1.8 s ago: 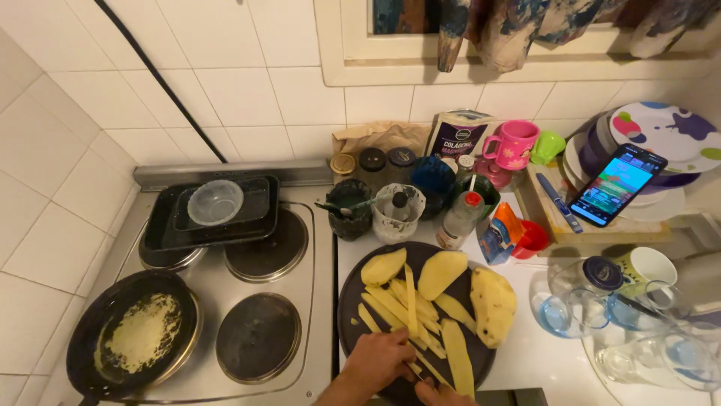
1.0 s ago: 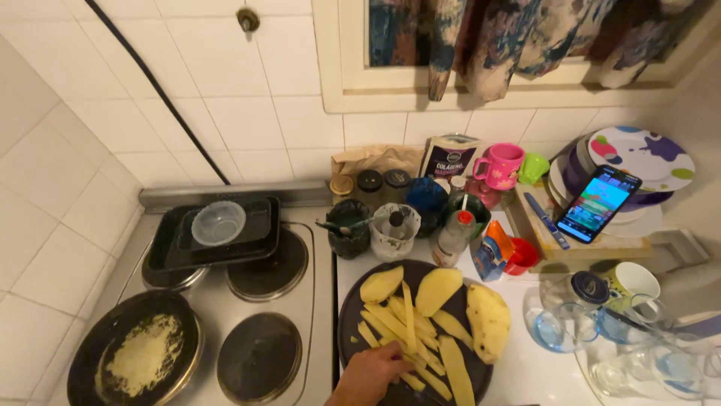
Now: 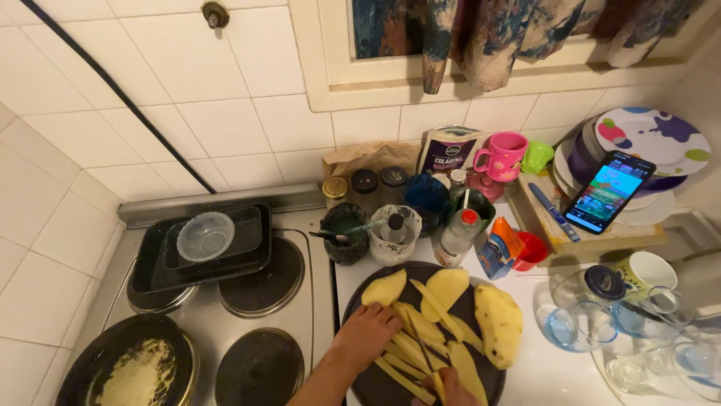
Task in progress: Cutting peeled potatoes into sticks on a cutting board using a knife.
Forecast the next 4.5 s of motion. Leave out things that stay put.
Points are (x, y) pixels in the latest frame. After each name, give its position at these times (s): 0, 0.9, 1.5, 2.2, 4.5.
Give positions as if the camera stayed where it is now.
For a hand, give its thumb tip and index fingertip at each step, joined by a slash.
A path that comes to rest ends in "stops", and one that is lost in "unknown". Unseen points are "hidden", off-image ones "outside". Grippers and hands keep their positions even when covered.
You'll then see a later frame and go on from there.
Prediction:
yellow-handled knife: (428, 361) (493, 323) (465, 361) (455, 350) (451, 367)
pile of cut potato sticks: (415, 344) (423, 346) (431, 350) (428, 356) (418, 336)
left hand: (387, 333)/(395, 324) (386, 336)/(392, 326) (391, 400)/(410, 338) (396, 390)/(417, 354) (371, 355)/(388, 316)
right hand: (419, 396)/(439, 372) (454, 363)/(475, 350) (451, 393)/(474, 368) (446, 394)/(465, 363) (462, 381)/(461, 379)

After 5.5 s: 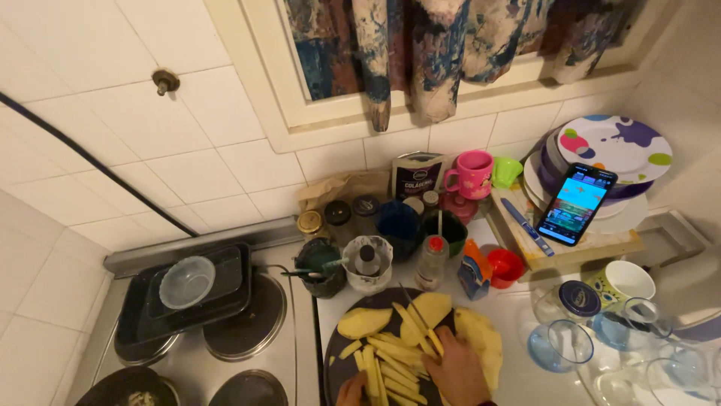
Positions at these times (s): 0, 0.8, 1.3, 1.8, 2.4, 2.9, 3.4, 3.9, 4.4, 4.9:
yellow-handled knife: (424, 323) (387, 385) (389, 395) (390, 402) (420, 394) (418, 392) (440, 372) (510, 355) (433, 368) (396, 397)
long flat potato slice: (444, 388) (444, 388) (444, 388) (444, 388) (444, 388) (444, 388) (463, 392) (483, 396) (402, 402) outside
left hand: (375, 388)/(367, 372) outside outside outside/(331, 401) (377, 398)/(352, 368) (402, 395)/(369, 363) outside outside/(383, 375) outside/(364, 389) outside
right hand: (425, 360)/(439, 339) outside/(396, 397) unknown

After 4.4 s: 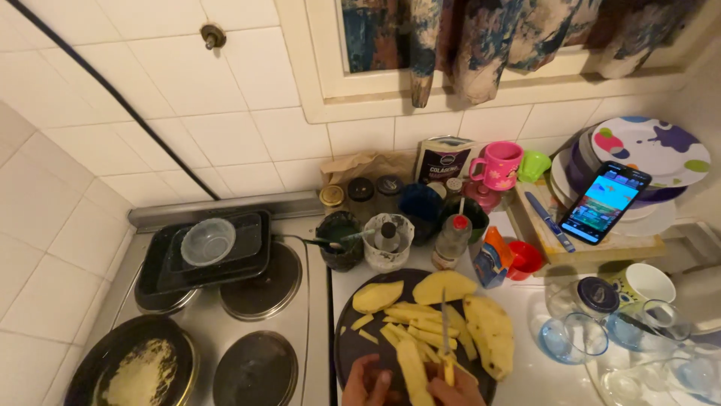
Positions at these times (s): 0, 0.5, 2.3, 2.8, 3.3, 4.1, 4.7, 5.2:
yellow-handled knife: (446, 344) (405, 368) (370, 364) (374, 369) (378, 374) outside (416, 400) (406, 374)
long flat potato slice: (412, 371) (377, 380) (366, 365) (384, 378) (371, 369) (380, 375) (390, 373) (390, 367)
left hand: (392, 381)/(376, 355) outside/(364, 371) (375, 383)/(366, 366) (390, 405)/(368, 367) (374, 388)/(366, 368) (379, 391)/(363, 363) (381, 403)/(369, 371) (376, 393)/(370, 368)
right hand: (435, 383)/(425, 365) (422, 388)/(421, 364) (380, 404)/(376, 379) unknown

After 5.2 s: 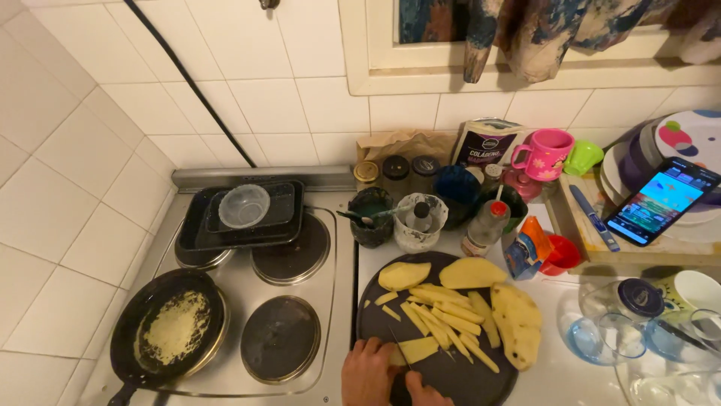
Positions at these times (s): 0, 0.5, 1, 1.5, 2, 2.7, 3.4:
yellow-handled knife: (428, 359) (420, 336) (414, 316) (456, 350) (486, 373) (451, 285) (448, 369)
long flat potato slice: (412, 351) (413, 352) (407, 321) hidden hidden hidden hidden
wide oval potato slice: (472, 273) (472, 273) (472, 273) (490, 274) (484, 272) (387, 352) (384, 342)
narrow potato slice: (484, 317) (484, 317) (484, 317) (484, 317) (484, 317) (475, 350) (464, 390)
left hand: (395, 375)/(391, 349) (400, 338)/(379, 323) (398, 325)/(386, 289) (481, 286)/(481, 255) (471, 273)/(477, 256) (371, 355)/(376, 341) (436, 388)/(426, 361)

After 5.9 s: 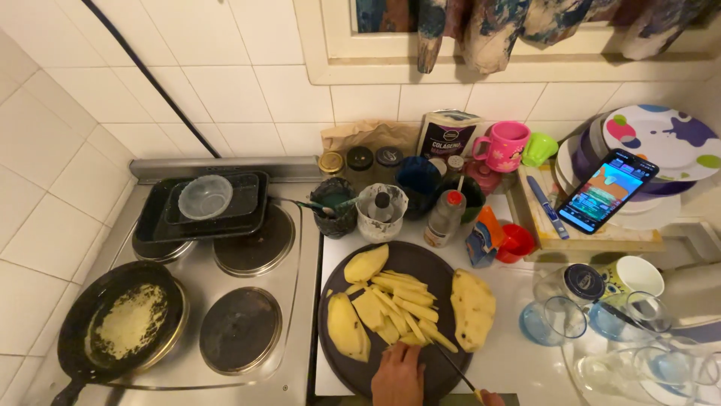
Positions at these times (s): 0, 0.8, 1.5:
yellow-handled knife: (456, 368) (425, 330) (418, 298)
narrow potato slice: hidden (422, 352) (408, 345)
left hand: (422, 374)/(417, 347) (408, 362)/(410, 344) (358, 350)/(349, 310)
right hand: (413, 395)/(412, 376) (447, 358)/(446, 336) (425, 332)/(432, 310)

